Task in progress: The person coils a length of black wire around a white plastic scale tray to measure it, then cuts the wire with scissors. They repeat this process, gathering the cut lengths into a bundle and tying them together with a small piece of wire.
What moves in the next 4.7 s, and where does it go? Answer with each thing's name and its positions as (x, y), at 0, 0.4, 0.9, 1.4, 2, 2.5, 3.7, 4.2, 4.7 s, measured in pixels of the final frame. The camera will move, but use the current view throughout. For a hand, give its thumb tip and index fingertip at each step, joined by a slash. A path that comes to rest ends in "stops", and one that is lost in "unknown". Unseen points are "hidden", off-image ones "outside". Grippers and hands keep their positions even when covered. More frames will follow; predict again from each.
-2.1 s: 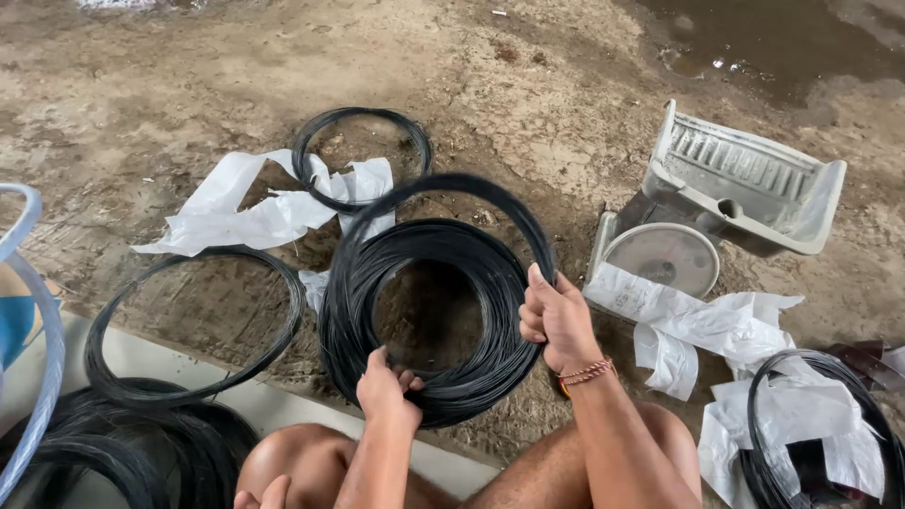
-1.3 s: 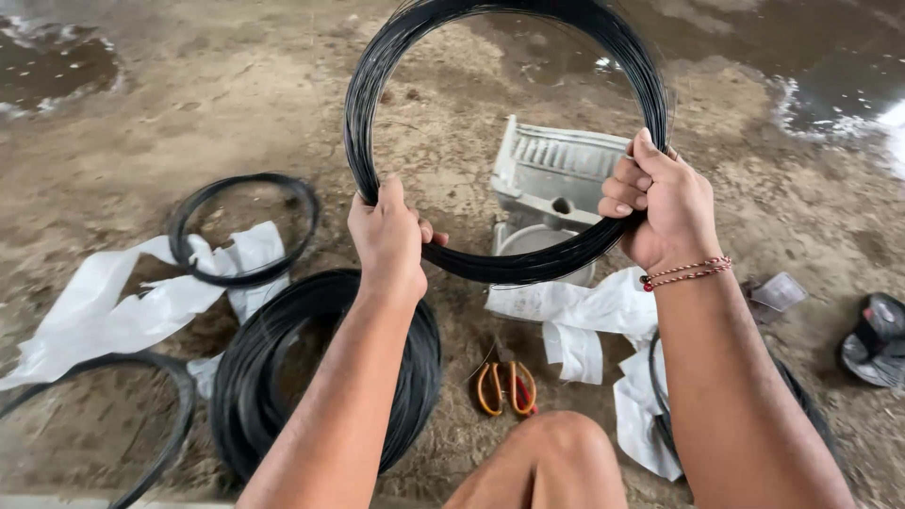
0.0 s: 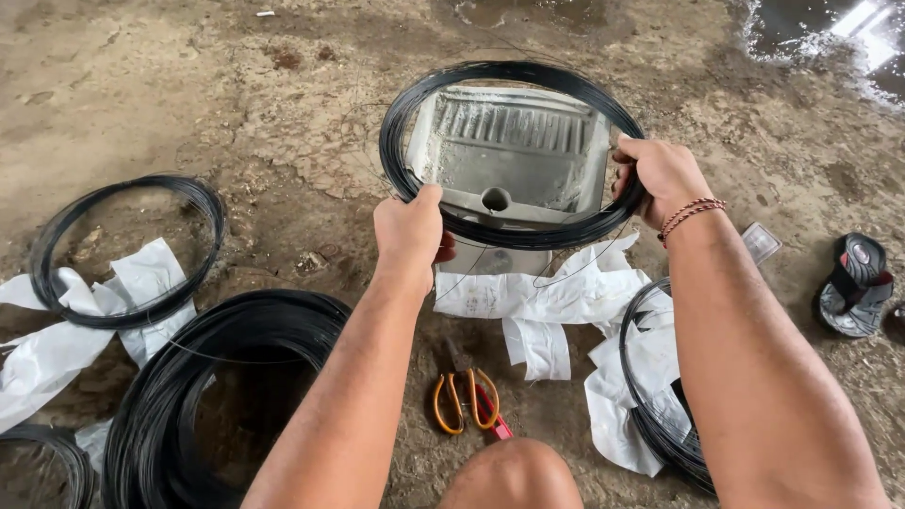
bundle of coiled black wire: (512, 154) (510, 157) (511, 159) (511, 152) (507, 143) (510, 142) (489, 173) stops
left hand: (433, 193)/(438, 214) (432, 182)/(427, 209) (428, 172)/(437, 199) (429, 191)/(428, 203) (432, 171)/(423, 201) (435, 165)/(414, 205) (429, 151)/(387, 230) (488, 375)/(474, 422) (447, 352)/(431, 330)
right hand: (619, 139)/(622, 151) (612, 147)/(621, 156) (611, 138)/(613, 147) (614, 152)/(629, 149) (608, 147)/(611, 143) (611, 132)/(622, 138) (682, 121)/(681, 131) (463, 345)/(480, 314) (458, 292)/(506, 240)

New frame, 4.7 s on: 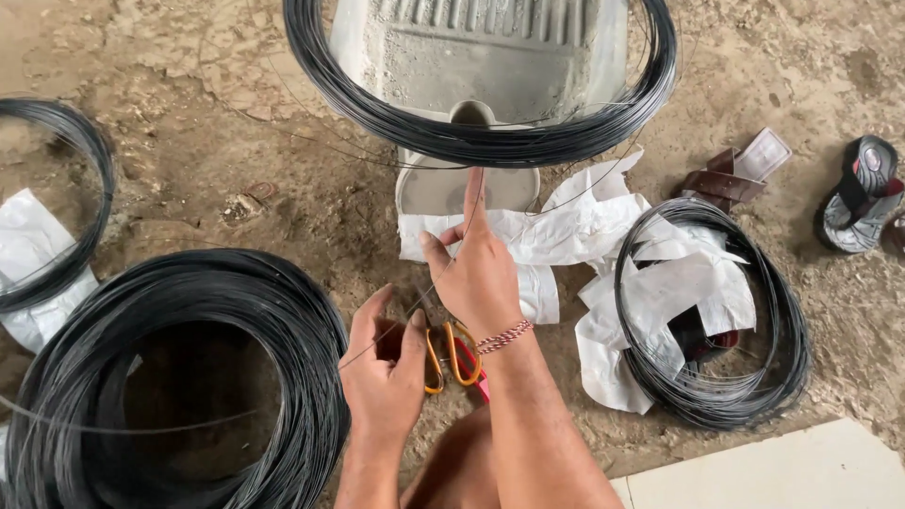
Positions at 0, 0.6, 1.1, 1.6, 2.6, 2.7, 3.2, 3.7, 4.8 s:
left hand: (417, 319)/(395, 290) (421, 303)/(404, 275) (418, 311)/(398, 278) (424, 308)/(406, 286) (424, 313)/(412, 291) (424, 312)/(413, 292) (423, 313)/(414, 294) (425, 309)/(415, 292) (410, 327)/(438, 387)
right hand: (426, 238)/(484, 166) (412, 234)/(449, 211) (427, 224)/(454, 245) (436, 212)/(457, 228) (439, 212)/(460, 217) (436, 215)/(455, 215) (436, 218)/(455, 216) (419, 227)/(445, 229) outside/(718, 20)

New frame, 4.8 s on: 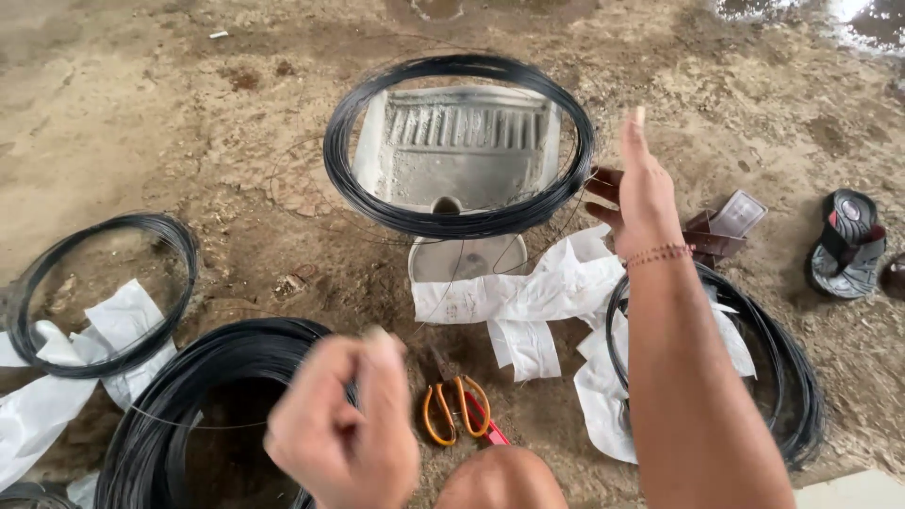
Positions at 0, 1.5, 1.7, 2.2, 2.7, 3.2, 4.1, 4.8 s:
bundle of coiled black wire: (460, 146) (299, 203) (198, 286) (196, 446) (200, 497) outside outside outside
left hand: (379, 338)/(403, 384) (196, 291)/(170, 282) (67, 389)/(64, 395) outside outside outside outside outside
right hand: (637, 113)/(623, 134) (399, 155)/(412, 174) (315, 235)/(326, 250) (319, 363)/(327, 375) (289, 388)/(299, 387) (202, 387)/(212, 426) (243, 454)/(250, 456) outside

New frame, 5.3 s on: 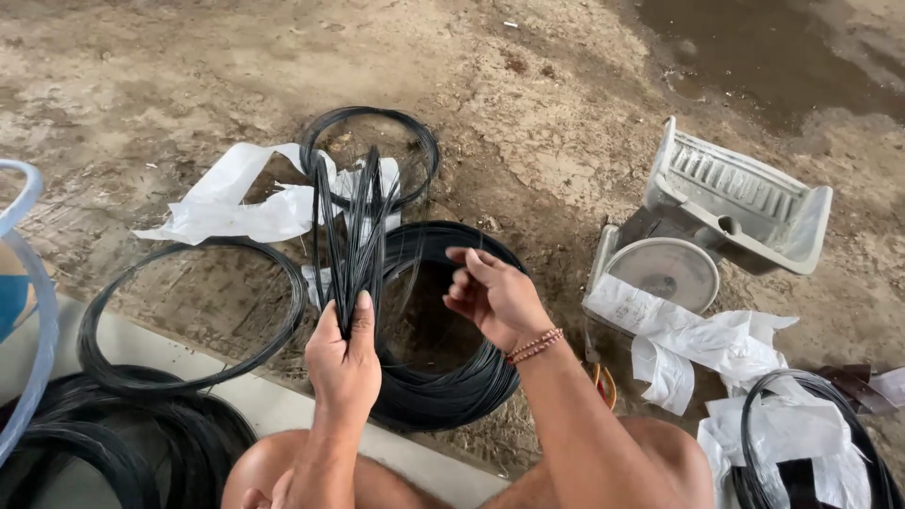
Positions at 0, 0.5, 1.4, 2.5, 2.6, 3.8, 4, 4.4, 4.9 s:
bundle of coiled black wire: (353, 254) (350, 265) (402, 266) (389, 244) (413, 275) (424, 190) (470, 205) (680, 136) (789, 138)
left hand: (360, 295)/(367, 312) (364, 292)/(373, 315) (462, 321)/(414, 315) (468, 349)/(449, 356) (476, 351)/(449, 370) (365, 283)/(377, 287) (375, 254)/(373, 291) (537, 158)/(530, 208) (737, 94)/(716, 149)
right hand: (472, 250)/(453, 254) (505, 262)/(512, 284) (496, 225)/(421, 260) (459, 220)/(449, 256) (471, 226)/(462, 259) (601, 197)/(563, 253) (667, 236)/(614, 279) (808, 226)/(778, 265) (772, 241)/(751, 236)

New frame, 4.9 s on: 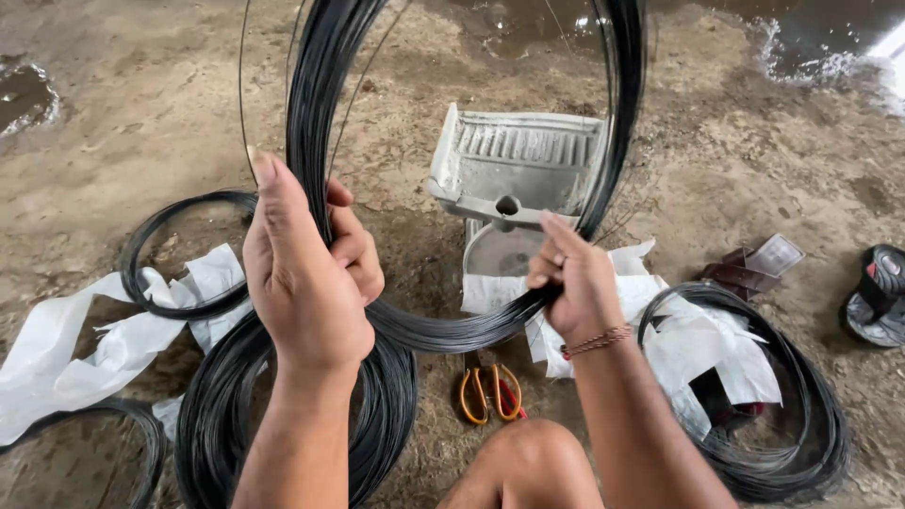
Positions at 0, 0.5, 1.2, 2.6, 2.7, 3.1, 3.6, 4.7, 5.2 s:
bundle of coiled black wire: (464, 134) (487, 234) (495, 171) (520, 158) (523, 156) (519, 161) (520, 164) (391, 163) (334, 387)
left hand: (257, 170)/(346, 200) (312, 300)/(367, 322) (241, 233)/(315, 257) (428, 167)/(426, 177) (428, 166)/(425, 171) (432, 163)/(427, 175) (447, 145)/(444, 185) (313, 255)/(314, 260) (276, 444)/(248, 355)
right hand: (540, 218)/(537, 212) (543, 293)/(566, 293) (617, 229)/(604, 270) (604, 153)/(613, 156) (606, 149)/(612, 151) (603, 151)/(614, 156) (600, 141)/(605, 153) (508, 129)/(515, 134) (284, 404)/(278, 384)

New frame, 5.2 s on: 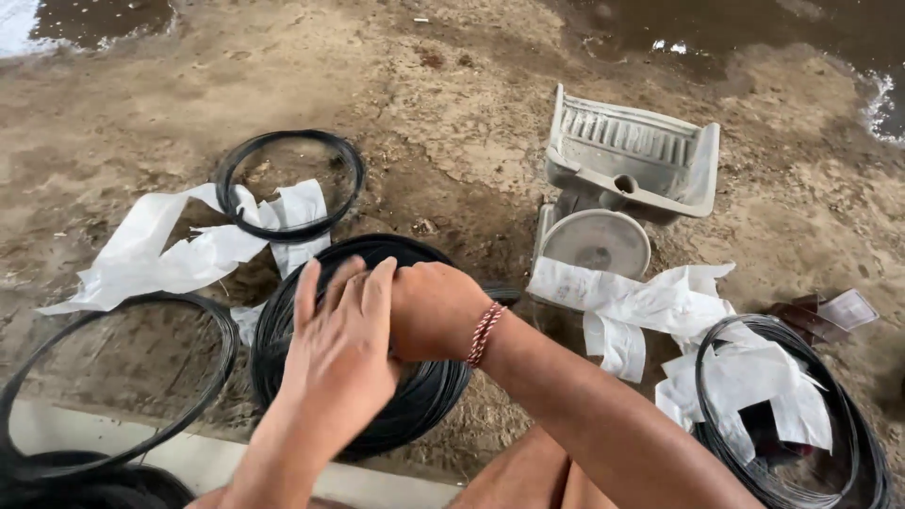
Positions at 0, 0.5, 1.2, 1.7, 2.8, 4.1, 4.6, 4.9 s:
bundle of coiled black wire: (431, 318) (396, 329) (382, 315) (384, 319) (384, 324) (365, 433) (368, 443) (376, 445)
orange-handled scissors: (536, 367) (536, 367) (531, 372) (554, 303) (538, 340) (557, 468) hidden hidden
left hand: (381, 353)/(388, 263) (378, 317)/(388, 339) (355, 303)/(361, 303) (358, 302)/(364, 301) (348, 314)/(350, 308) (319, 372)/(342, 360) (341, 396)/(347, 419) (364, 380)/(370, 413)
right hand: (387, 322)/(381, 304) (577, 254)/(569, 256) (533, 366)/(537, 366) (528, 302)/(533, 297) (531, 335)/(554, 358) (387, 362)/(397, 350) (382, 371)/(408, 362) (380, 399)/(394, 335)

